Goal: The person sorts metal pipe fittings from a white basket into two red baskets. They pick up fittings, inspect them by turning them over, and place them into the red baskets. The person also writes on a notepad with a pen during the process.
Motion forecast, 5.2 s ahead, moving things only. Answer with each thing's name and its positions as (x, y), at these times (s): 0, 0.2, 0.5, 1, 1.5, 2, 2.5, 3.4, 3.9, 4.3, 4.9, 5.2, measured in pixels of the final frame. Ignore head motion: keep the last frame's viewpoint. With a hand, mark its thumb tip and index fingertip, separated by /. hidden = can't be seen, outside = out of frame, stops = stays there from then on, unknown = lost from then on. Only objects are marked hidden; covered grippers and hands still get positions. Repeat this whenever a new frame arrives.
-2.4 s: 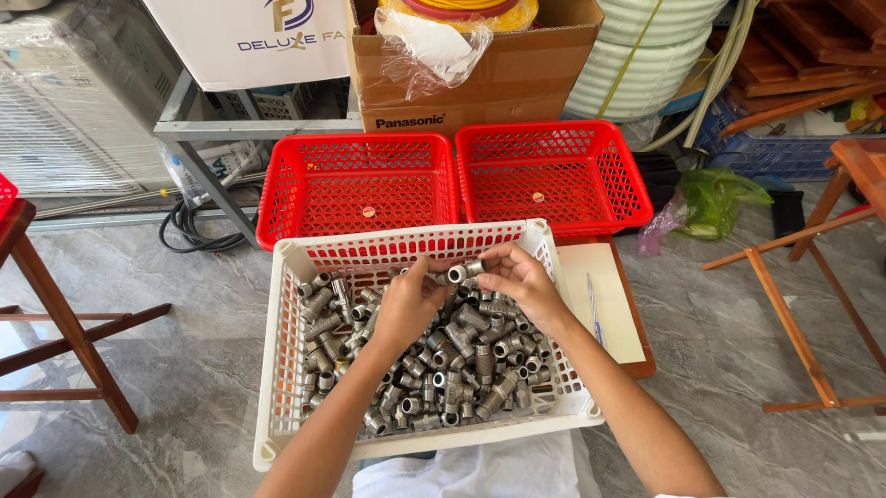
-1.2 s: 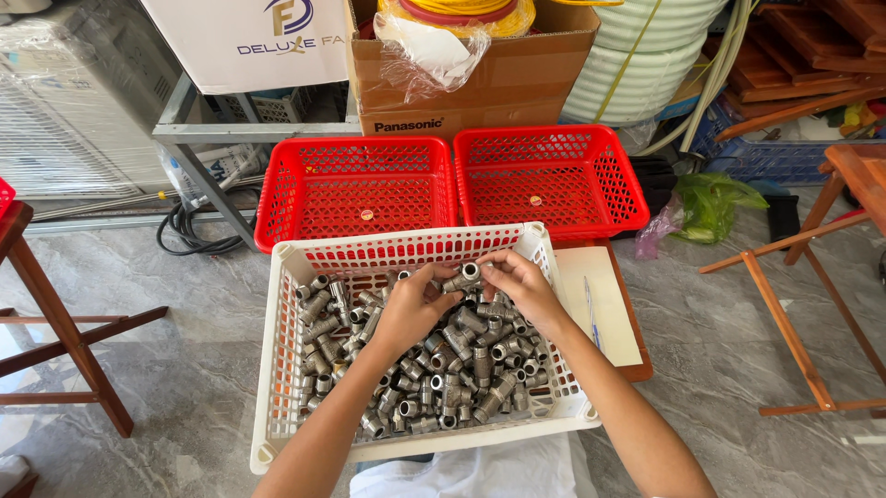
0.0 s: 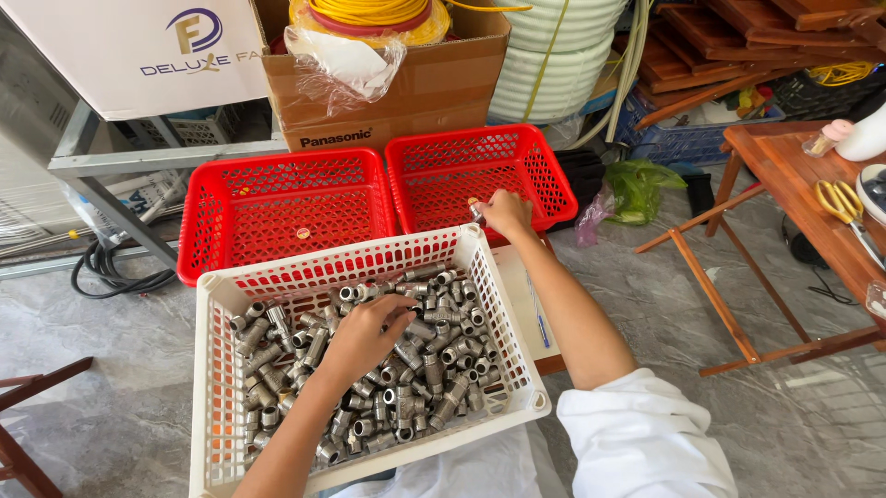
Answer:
metal tee pipe fitting: hidden hidden hidden hidden hidden hidden hidden hidden (436, 313) (427, 296) (390, 268) (392, 280)
blue and clear ballpoint pen: (537, 311) (537, 311) (537, 311) (537, 311) (565, 282) (555, 289) (555, 289) (522, 307) stops
left hand: (412, 316)/(417, 303) (409, 319)/(418, 308) (413, 320)/(421, 311) (621, 448)/(617, 417) (562, 402)/(566, 356) (553, 396)/(562, 357) (550, 397)/(561, 358) (527, 490)/(535, 488) outside/(526, 491) (452, 482)/(465, 462) (395, 295)/(387, 274) (394, 297)/(386, 280)
right hand: (462, 195)/(472, 206) (468, 194)/(480, 200) (496, 204)/(496, 197) (526, 297)/(514, 284) (530, 274)/(535, 276) (536, 270)/(528, 292) (537, 269)/(532, 292) (525, 292)/(508, 276) (448, 319)/(455, 313) (434, 306)/(439, 297) (398, 270)/(393, 256) (403, 286)/(397, 270)

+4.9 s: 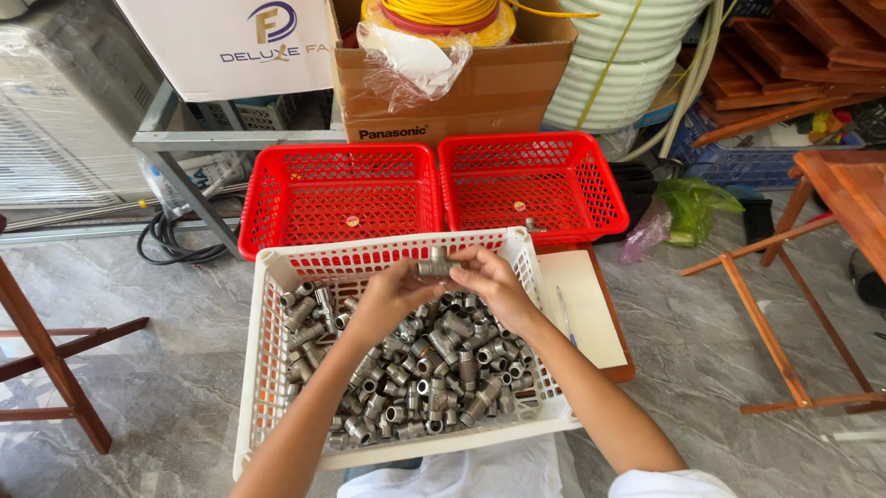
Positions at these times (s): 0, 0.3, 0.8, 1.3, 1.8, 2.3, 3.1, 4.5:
right hand: (448, 268)/(443, 254) (450, 284)/(444, 268) (449, 275)/(442, 266) (449, 272)/(439, 266) (447, 276)/(429, 275) (455, 270)/(439, 265) (459, 271)/(443, 257) (457, 275)/(449, 257)

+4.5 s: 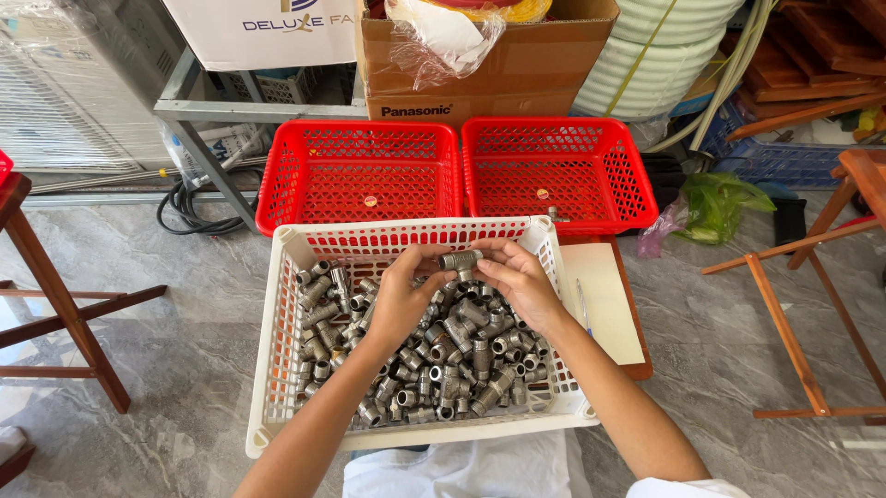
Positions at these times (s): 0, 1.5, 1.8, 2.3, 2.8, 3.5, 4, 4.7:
metal tee pipe fitting: (461, 261) (450, 267) (448, 270) (440, 265) (441, 267) (458, 265) (469, 264) (566, 210)
left hand: (452, 273)/(447, 249) (453, 266)/(450, 249) (438, 251)/(438, 243) (428, 248)/(437, 244) (430, 254)/(444, 250) (452, 256)/(452, 271) (470, 264)/(465, 258) (487, 309)/(493, 298)
right hand: (478, 264)/(470, 244) (461, 289)/(448, 268) (460, 291)/(447, 266) (462, 291)/(448, 261) (458, 288)/(444, 257) (465, 258)/(457, 245) (480, 244)/(474, 240) (556, 185)/(565, 181)

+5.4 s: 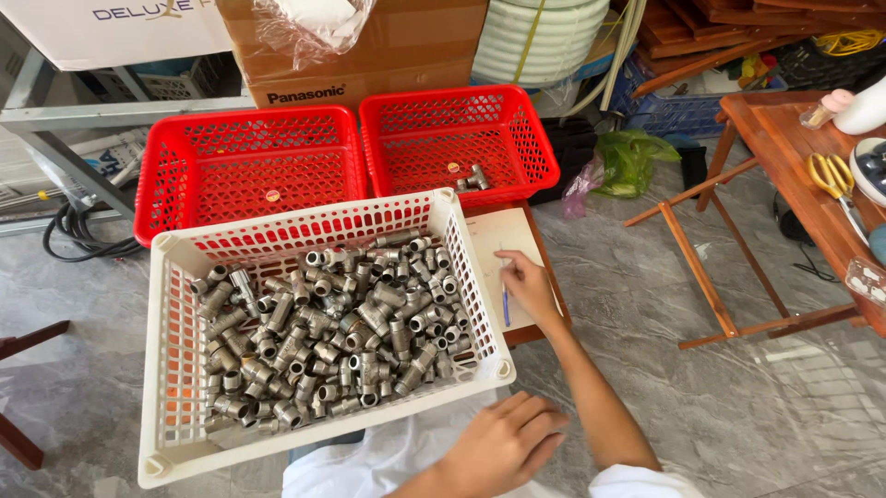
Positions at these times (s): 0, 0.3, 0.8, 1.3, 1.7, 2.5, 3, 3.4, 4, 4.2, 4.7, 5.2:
metal tee pipe fitting: (400, 339) (400, 339) (400, 339) (400, 339) (400, 339) (400, 339) (396, 317) (345, 213) (355, 233) (355, 235) (353, 234) (347, 234)
blue and clear ballpoint pen: (504, 293) (541, 243) (529, 262) (522, 261) (514, 287) (493, 277) stops
left hand: (560, 432)/(562, 418) (566, 397)/(560, 345) (524, 378)/(534, 339) (522, 386)/(529, 346) (525, 389)/(525, 348) (510, 473)/(514, 456) outside/(463, 467) (343, 254)/(323, 210) (353, 249)/(350, 236) (348, 250)/(348, 237) (347, 243)/(350, 233) (350, 244)/(346, 226)
right hand: (496, 266)/(486, 247) (509, 240)/(509, 246) (493, 253)/(499, 263) (494, 251)/(500, 258) (509, 277)/(493, 257) (387, 331)/(404, 312) (387, 337)/(392, 332) (366, 214)/(369, 209) (369, 231)/(370, 229) (369, 228)/(371, 231) (366, 224)/(369, 227) (359, 233)/(354, 220)

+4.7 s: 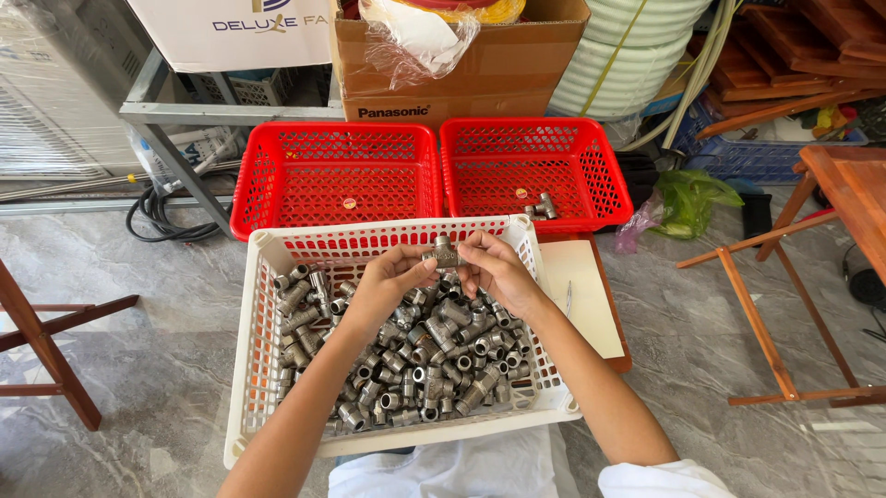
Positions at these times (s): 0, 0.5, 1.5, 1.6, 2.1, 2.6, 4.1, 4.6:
metal tee pipe fitting: (443, 253) (440, 253) (442, 261) (440, 260) (440, 267) (442, 269) (429, 277) (429, 275)
left hand: (436, 261)/(435, 250) (440, 262)/(434, 244) (440, 270)/(436, 241) (442, 272)/(437, 243) (451, 278)/(447, 253) (450, 279)/(447, 255) (426, 248)/(431, 248) (424, 250)/(433, 257)
right hand: (454, 244)/(455, 247) (449, 253)/(444, 239) (443, 269)/(448, 244) (442, 271)/(445, 245) (434, 281)/(430, 252) (435, 286)/(428, 257) (438, 278)/(423, 286) (440, 270)/(427, 287)

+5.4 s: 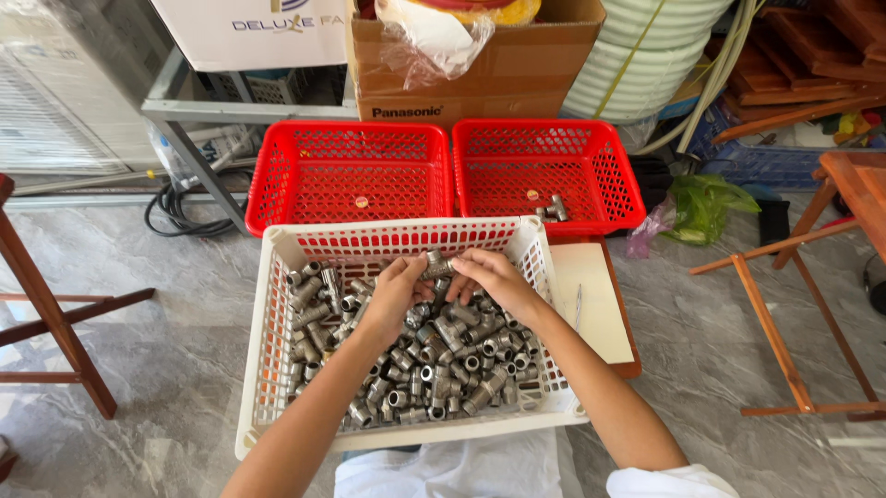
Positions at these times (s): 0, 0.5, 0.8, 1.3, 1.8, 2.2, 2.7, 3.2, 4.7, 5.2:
metal tee pipe fitting: (438, 266) (446, 258) (446, 254) (453, 261) (446, 261) (445, 256) (447, 257) (449, 250) (475, 234) (531, 202)
left hand: (431, 242)/(436, 261) (440, 242)/(440, 249) (452, 256)/(443, 241) (456, 263)/(448, 238) (450, 261)/(443, 236) (450, 264)/(440, 235) (453, 263)/(444, 243) (449, 264)/(440, 235) (455, 296)/(454, 273) (443, 305)/(438, 292)
right hand: (445, 258)/(438, 274) (453, 252)/(440, 258) (454, 253)/(438, 254) (456, 243)/(443, 243) (453, 254)/(441, 243) (453, 258)/(444, 243) (460, 244)/(448, 239) (460, 244)/(448, 243) (486, 222)/(483, 210) (518, 184)/(526, 174)

